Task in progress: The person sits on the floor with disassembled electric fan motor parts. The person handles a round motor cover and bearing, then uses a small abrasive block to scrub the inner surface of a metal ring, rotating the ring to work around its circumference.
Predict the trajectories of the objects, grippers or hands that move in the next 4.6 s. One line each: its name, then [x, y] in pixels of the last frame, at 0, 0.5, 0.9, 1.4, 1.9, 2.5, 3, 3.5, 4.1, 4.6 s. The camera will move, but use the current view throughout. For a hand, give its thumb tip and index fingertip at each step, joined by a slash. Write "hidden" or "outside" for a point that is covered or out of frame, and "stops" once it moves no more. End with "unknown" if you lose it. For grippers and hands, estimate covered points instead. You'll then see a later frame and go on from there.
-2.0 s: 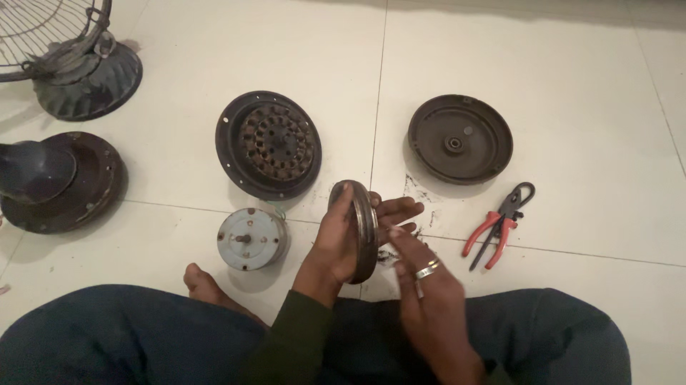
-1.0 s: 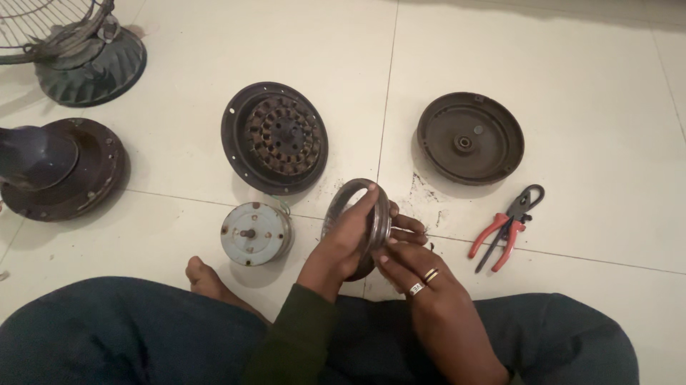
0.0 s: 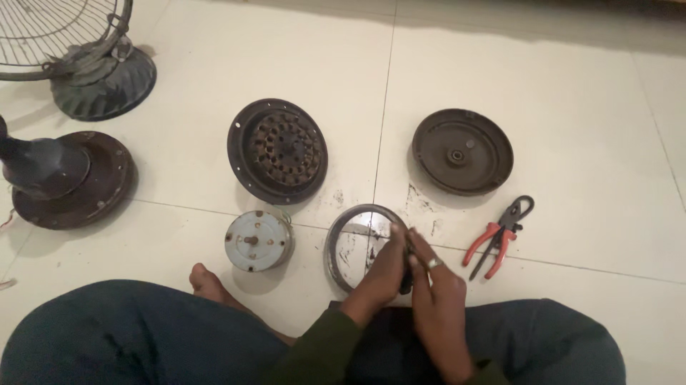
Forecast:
metal rotor ring: [369, 250] [390, 242] [394, 245] [402, 259] [388, 268] [396, 256] [403, 260] [390, 248] [381, 234] [383, 240]
brown abrasive piece: [411, 244] [442, 228] [423, 247] [449, 224] [452, 235] [447, 234] [443, 228] [446, 235] [430, 220] [371, 237]
left hand: [393, 226]/[418, 262] [433, 288]/[415, 286] [431, 289]/[417, 286] [425, 239]/[432, 235] [411, 217]/[443, 251] [448, 270]/[428, 296] [443, 295]/[427, 292] [428, 286]/[413, 281] [411, 273]/[401, 266] [349, 229]/[353, 206]
right hand: [419, 249]/[417, 225] [440, 238]/[433, 221] [429, 241]/[424, 223] [460, 231]/[448, 221] [455, 250]/[451, 233] [445, 245]/[439, 228] [445, 236]/[440, 222] [440, 236]/[433, 225] [427, 226]/[421, 214] [384, 235]/[381, 227]

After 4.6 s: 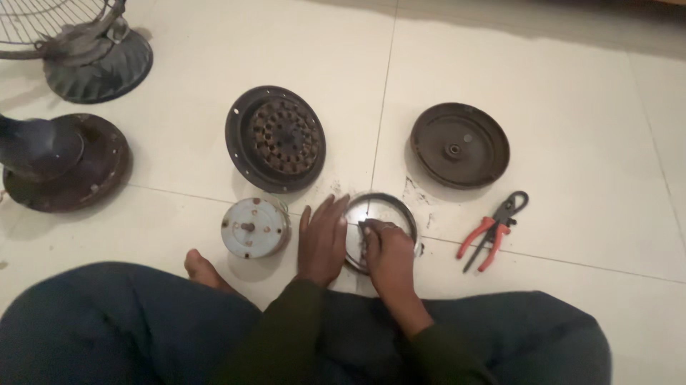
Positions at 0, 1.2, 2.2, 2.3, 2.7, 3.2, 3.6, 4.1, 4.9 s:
metal rotor ring: [377, 233] [380, 243] [388, 244] [386, 247] [387, 248] [388, 247] [388, 246] [386, 247] [393, 242]
brown abrasive piece: [366, 230] [349, 250] [413, 227] [374, 274] [393, 230] [379, 232] [359, 254] [357, 244] [363, 253]
left hand: [344, 221]/[349, 199] [358, 282]/[339, 214] [367, 288]/[343, 217] [370, 289]/[348, 217] [368, 287]/[347, 222] [368, 285]/[348, 217] [368, 289]/[347, 222] [367, 288]/[346, 224] [369, 286]/[372, 198]
right hand: [379, 229]/[376, 220] [355, 248]/[350, 239] [405, 247]/[404, 244] [391, 261]/[388, 256] [385, 248]/[381, 248] [374, 251]/[367, 238] [364, 249]/[362, 242] [359, 245]/[357, 242] [359, 259]/[359, 260]

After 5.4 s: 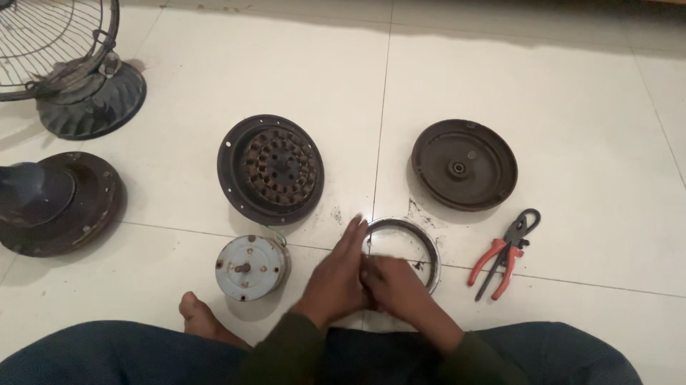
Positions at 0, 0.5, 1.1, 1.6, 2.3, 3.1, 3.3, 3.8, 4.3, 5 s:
metal rotor ring: [398, 262] [391, 262] [387, 276] [379, 269] [382, 282] [377, 278] [379, 285] [382, 285] [371, 283] [385, 236]
brown abrasive piece: [366, 269] [363, 268] [361, 275] [355, 264] [359, 271] [356, 279] [349, 273] [353, 272] [343, 277] [363, 247]
left hand: [377, 305]/[362, 224] [382, 310]/[358, 227] [379, 311]/[356, 229] [381, 305]/[341, 231] [384, 339]/[345, 257] [373, 295]/[337, 233] [373, 336]/[332, 261] [340, 283]/[335, 266] [322, 239]/[328, 228] [318, 213]/[327, 202]
right hand: [367, 271]/[365, 271] [357, 270]/[357, 274] [354, 267]/[347, 271] [349, 260]/[346, 272] [354, 250]/[352, 263] [351, 262]/[348, 274] [357, 257]/[354, 265] [354, 252]/[350, 262] [343, 246]/[344, 258] [364, 232]/[362, 245]

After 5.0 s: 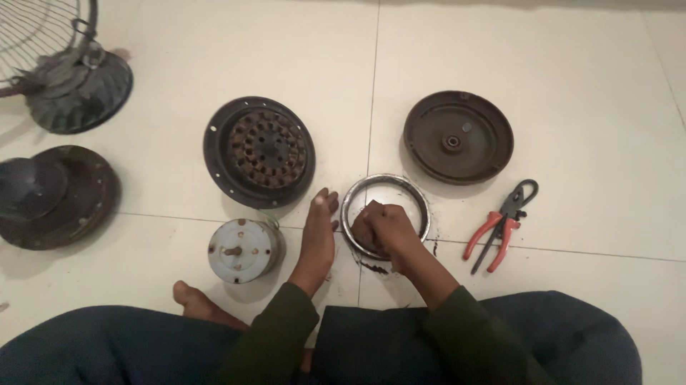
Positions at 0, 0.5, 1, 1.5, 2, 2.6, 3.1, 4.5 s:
metal rotor ring: [386, 217] [392, 246] [394, 236] [391, 223] [391, 252] [384, 227] [392, 255] [381, 247]
brown abrasive piece: [364, 229] [362, 232] [368, 239] [368, 234] [368, 245] [365, 242] [370, 237] [353, 218]
left hand: [317, 197]/[326, 186] [338, 227]/[346, 214] [349, 193]/[355, 182] [334, 256]/[326, 240] [358, 249]/[328, 226] [350, 177]/[360, 168] [357, 239]/[336, 216] [344, 250]/[332, 223]

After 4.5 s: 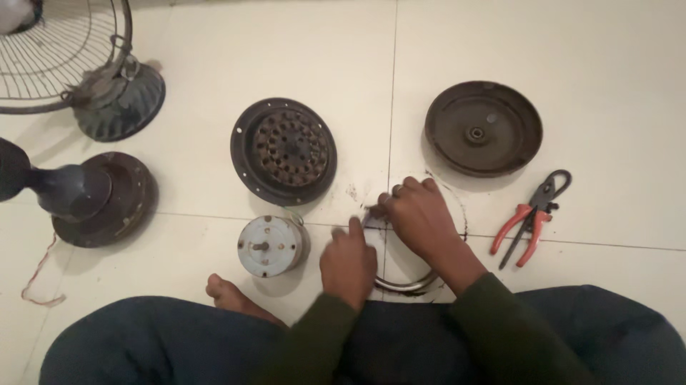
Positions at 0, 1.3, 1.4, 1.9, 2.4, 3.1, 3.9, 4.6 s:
metal rotor ring: [405, 244] [412, 228] [407, 211] [393, 198] [420, 209] [425, 217] [460, 220] [445, 212]
brown abrasive piece: [375, 215] [432, 255] [443, 235] [471, 197] [439, 199] [434, 195] [508, 211] [491, 198]
left hand: [367, 247]/[355, 220] [384, 200]/[369, 199] [375, 203]/[359, 204] [429, 226]/[419, 219] [400, 192]/[424, 190] [399, 198]/[422, 213] [437, 215]/[487, 209] [429, 217]/[455, 195]
right hand: [387, 215]/[389, 212] [440, 253]/[440, 244] [447, 231]/[449, 219] [477, 195]/[476, 184] [443, 209]/[441, 189] [431, 218]/[427, 203] [501, 209]/[503, 201] [486, 208]/[485, 206]

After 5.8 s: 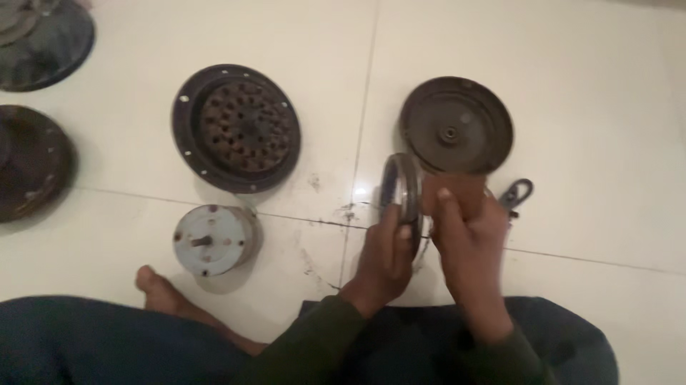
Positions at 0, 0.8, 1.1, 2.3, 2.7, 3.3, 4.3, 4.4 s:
brown abrasive piece: [451, 196] [459, 235] [455, 196] [480, 216] [470, 195] [463, 207] [448, 215] [454, 197]
left hand: [408, 223]/[412, 225] [413, 233]/[422, 249] [406, 226]/[409, 249] [426, 236]/[421, 250] [429, 233]/[424, 251] [401, 231]/[397, 254] [402, 213]/[411, 233] [400, 221]/[404, 241]
right hand: [450, 201]/[438, 201] [457, 221]/[441, 217] [452, 204]/[442, 205] [463, 216]/[455, 215] [459, 211]/[445, 213] [448, 196]/[432, 186] [440, 218]/[430, 205] [446, 214]/[439, 198]

